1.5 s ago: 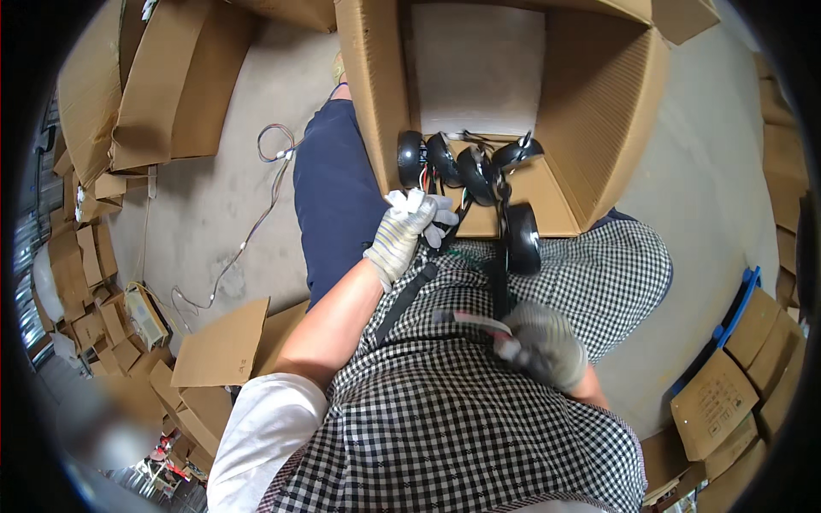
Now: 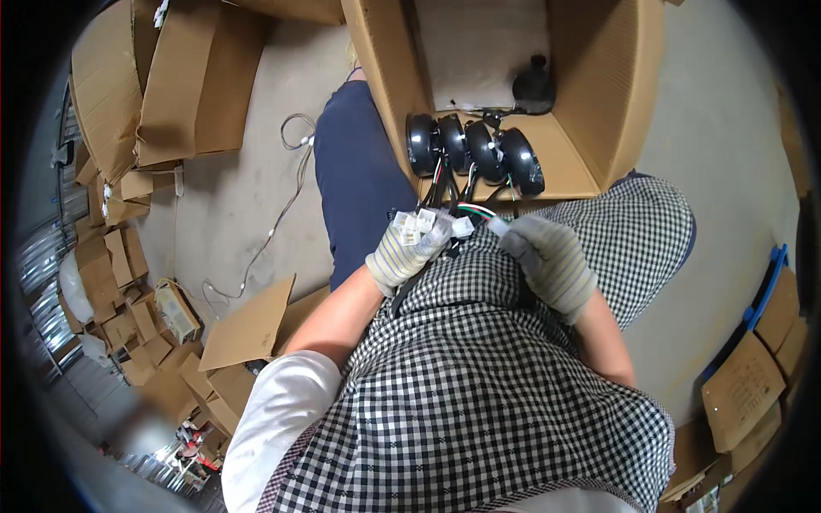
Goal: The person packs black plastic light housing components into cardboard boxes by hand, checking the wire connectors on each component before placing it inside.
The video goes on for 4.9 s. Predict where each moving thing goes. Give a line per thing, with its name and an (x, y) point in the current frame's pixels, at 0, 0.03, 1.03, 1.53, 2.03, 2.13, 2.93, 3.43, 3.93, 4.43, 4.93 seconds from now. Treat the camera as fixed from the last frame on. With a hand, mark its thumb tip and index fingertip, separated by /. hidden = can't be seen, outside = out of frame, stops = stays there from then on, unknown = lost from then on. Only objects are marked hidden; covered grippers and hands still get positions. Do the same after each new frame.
bunch of black light housings with wires: (471, 151) (471, 154) (462, 161) (472, 159) (476, 166) (480, 170) (468, 134) (463, 142) (479, 148) (483, 138) hidden
round black light housing with wire: (534, 88) (534, 88) (534, 88) (534, 88) (555, 109) (559, 113) (531, 102) (503, 152) (502, 164) (509, 141) hidden
white test connector with green wire: (498, 227) (490, 231) (442, 269) (545, 168) (508, 152) (514, 155) (507, 181) (514, 204) (502, 256) (522, 224) hidden
left hand: (448, 225)/(453, 234) (449, 226)/(454, 235) (430, 273)/(425, 269) (431, 267)/(428, 269) (428, 292)/(435, 293) (437, 305)/(443, 299) (454, 198)/(465, 178) (456, 202)/(467, 190) (475, 258)/(476, 243) (473, 220)/(475, 205) unknown
right hand: (511, 240)/(514, 236) (504, 243)/(508, 239) (469, 285)/(461, 279) (541, 182)/(540, 184) (508, 149)/(517, 137) (511, 151)/(520, 140) (520, 190)/(521, 187) (520, 213)/(516, 232) (519, 257)/(518, 272) (542, 239)/(534, 256) (654, 275)/(615, 281)

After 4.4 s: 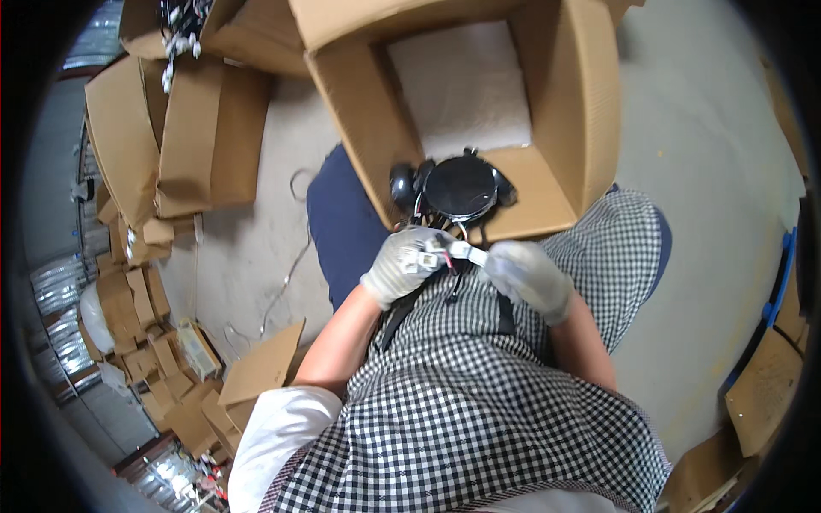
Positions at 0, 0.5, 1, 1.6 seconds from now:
bunch of black light housings with wires: (443, 187) (577, 8) hidden hidden
round black light housing with wire: (460, 187) outside hidden hidden
white test connector with green wire: (478, 256) hidden hidden (567, 263)
right hand: (495, 267)/(494, 283) (599, 285)/(563, 296) (596, 259)/(567, 279) (578, 271)/(547, 268)

